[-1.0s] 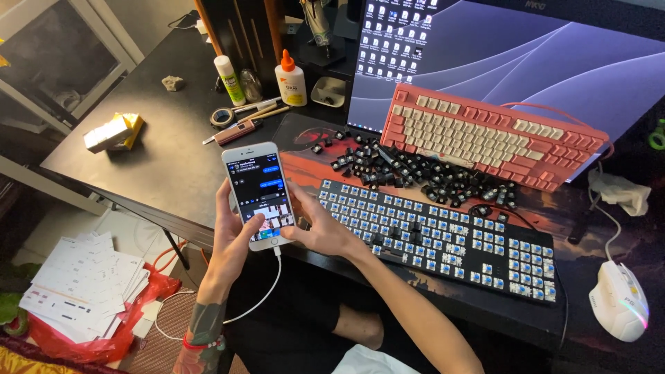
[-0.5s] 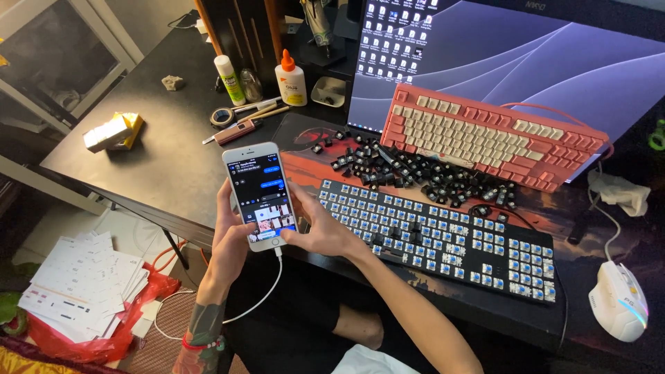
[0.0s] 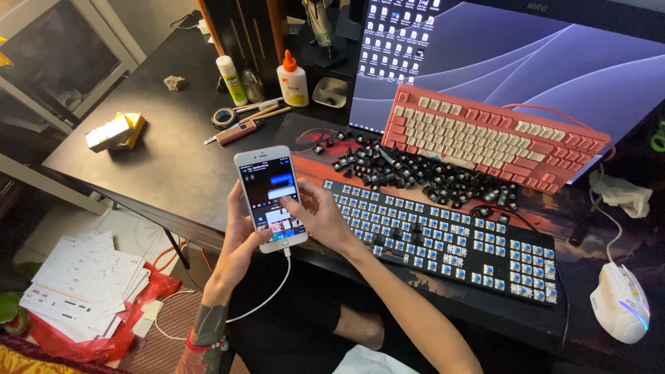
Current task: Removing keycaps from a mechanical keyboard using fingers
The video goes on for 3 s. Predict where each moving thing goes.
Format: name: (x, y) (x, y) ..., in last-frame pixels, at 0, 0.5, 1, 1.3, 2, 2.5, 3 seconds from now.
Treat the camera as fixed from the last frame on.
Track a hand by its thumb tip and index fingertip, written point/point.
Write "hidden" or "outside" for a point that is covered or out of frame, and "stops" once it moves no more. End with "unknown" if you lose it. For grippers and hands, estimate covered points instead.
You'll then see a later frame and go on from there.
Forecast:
right hand: (279, 203)/(275, 190) (277, 215)/(274, 185) (274, 224)/(273, 189) (281, 214)/(274, 184) (282, 214)/(272, 186) (352, 203)/(339, 190) (300, 222)/(300, 196)

